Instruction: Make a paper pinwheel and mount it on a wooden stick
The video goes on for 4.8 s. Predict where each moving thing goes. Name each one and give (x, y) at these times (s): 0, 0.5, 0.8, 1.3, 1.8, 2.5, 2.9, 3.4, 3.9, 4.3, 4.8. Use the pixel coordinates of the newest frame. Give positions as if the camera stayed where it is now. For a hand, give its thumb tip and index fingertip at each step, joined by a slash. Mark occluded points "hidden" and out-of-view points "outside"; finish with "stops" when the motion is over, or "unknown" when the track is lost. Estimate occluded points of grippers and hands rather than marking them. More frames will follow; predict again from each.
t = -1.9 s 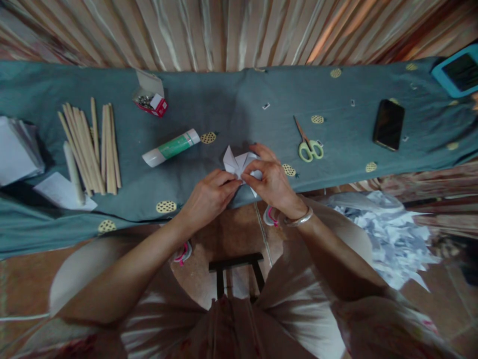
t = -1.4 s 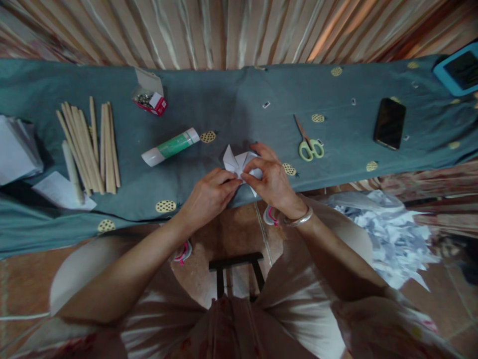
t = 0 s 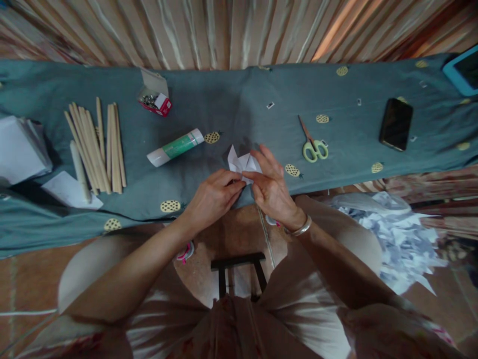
left hand: (242, 190)/(246, 186) (242, 189)/(245, 186) (235, 183)/(238, 181) (225, 175)/(231, 173) (239, 190)/(240, 185) (234, 189)/(235, 188) (232, 189)/(232, 186) (226, 173)/(228, 173) (234, 170)/(234, 172) stops
right hand: (256, 181)/(241, 177) (261, 173)/(247, 164) (264, 169)/(257, 157) (262, 172)/(257, 176) (261, 175)/(254, 177) (263, 188)/(254, 179) (258, 181)/(253, 179) (256, 175)/(244, 169) stops

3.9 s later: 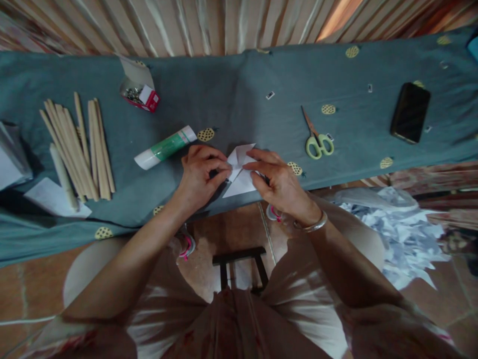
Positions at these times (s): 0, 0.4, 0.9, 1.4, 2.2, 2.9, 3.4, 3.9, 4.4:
white paper pinwheel: (240, 170) (240, 169) (240, 170) (240, 169) (234, 170) (233, 166) (231, 166) (224, 173) (214, 163)
left hand: (230, 170)/(230, 173) (230, 171)/(228, 175) (232, 172)/(229, 175) (232, 172)/(229, 175) (218, 175)/(212, 154) (222, 182)/(217, 170) (225, 170)/(226, 170) (223, 168)/(225, 167) (215, 160)/(213, 159)
right hand: (254, 174)/(242, 170) (253, 174)/(242, 170) (253, 175)/(240, 171) (252, 178)/(236, 172) (243, 187)/(237, 180) (246, 176)/(235, 177) (245, 178)/(232, 174) (239, 193)/(222, 180) (233, 199)/(220, 180)

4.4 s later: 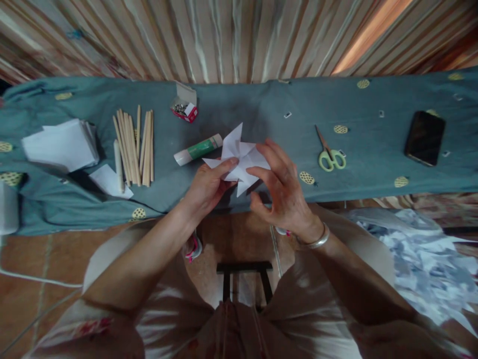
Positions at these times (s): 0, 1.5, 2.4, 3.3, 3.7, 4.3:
white paper pinwheel: (239, 161) (239, 157) (240, 157) (244, 164) (249, 171) (247, 166)
left hand: (240, 159)/(237, 159) (242, 163)/(241, 161) (244, 164)/(240, 163) (247, 171)/(246, 168) (253, 176)/(248, 176) (255, 171)/(249, 170)
right hand: (251, 193)/(244, 173) (244, 166)/(247, 170) (245, 166)/(248, 172) (247, 174)/(258, 138) (247, 176)/(251, 150) (247, 165)/(254, 155)

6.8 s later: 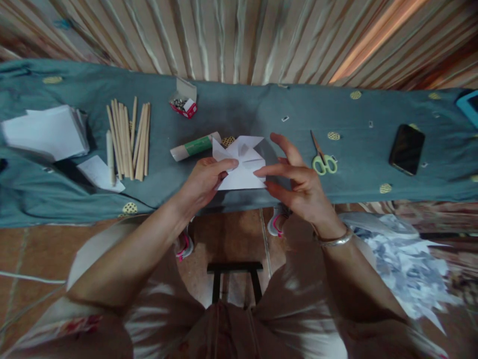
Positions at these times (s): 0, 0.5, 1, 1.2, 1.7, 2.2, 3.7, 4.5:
right hand: (264, 185)/(257, 176) (259, 186)/(254, 180) (254, 175)/(252, 176) (254, 172)/(250, 174) (250, 171)/(245, 165) (251, 169)/(252, 179) (252, 170)/(251, 178) (263, 151)/(270, 137)

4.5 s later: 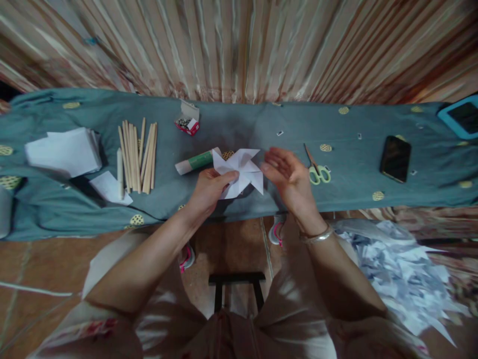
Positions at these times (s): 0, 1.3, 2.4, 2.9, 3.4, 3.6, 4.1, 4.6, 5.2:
white paper pinwheel: (240, 173) (224, 169) (204, 163) (174, 153) (153, 145) (155, 147) (153, 147) (155, 148) (157, 148)
left hand: (242, 174)/(238, 174) (228, 171)/(226, 170) (206, 165)/(205, 165) (176, 157)/(176, 157) (154, 148)/(155, 148) (158, 150)/(160, 150) (155, 150)/(156, 150) (157, 152)/(159, 152) (161, 151)/(160, 152)
right hand: (261, 166)/(266, 153) (226, 170)/(232, 158) (226, 153)/(231, 149) (216, 158)/(220, 155) (184, 126)/(184, 131) (177, 125)/(184, 129) (177, 124)/(185, 129) (176, 124)/(185, 127) (185, 121)/(187, 125)

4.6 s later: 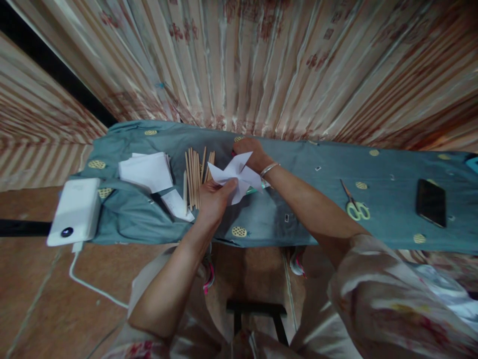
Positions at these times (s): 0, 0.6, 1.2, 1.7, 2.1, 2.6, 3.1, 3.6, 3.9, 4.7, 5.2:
white paper pinwheel: (236, 177) (237, 177) (249, 183) (230, 163) (214, 159) (214, 160) (226, 165) (257, 182) (270, 188) (288, 195) (284, 195)
small metal thumbtack: hidden hidden (282, 181) (268, 166) (245, 149) (245, 157) (264, 172) (291, 194) (289, 198) stops
left hand: (240, 181)/(237, 180) (242, 180)/(237, 179) (252, 186)/(247, 185) (235, 168)/(231, 168) (220, 162)/(208, 175) (218, 163)/(211, 171) (229, 167)/(226, 167) (260, 185)/(255, 183) (276, 192)/(272, 189) (293, 197)/(286, 197) (290, 199)/(286, 197)
right hand: (234, 153)/(237, 154) (242, 151)/(240, 154) (286, 182)/(287, 183) (268, 166)/(271, 167) (242, 149)/(244, 152) (251, 161)/(246, 163) (250, 172)/(247, 175) (291, 196)/(292, 197) (293, 201)/(291, 201) stops

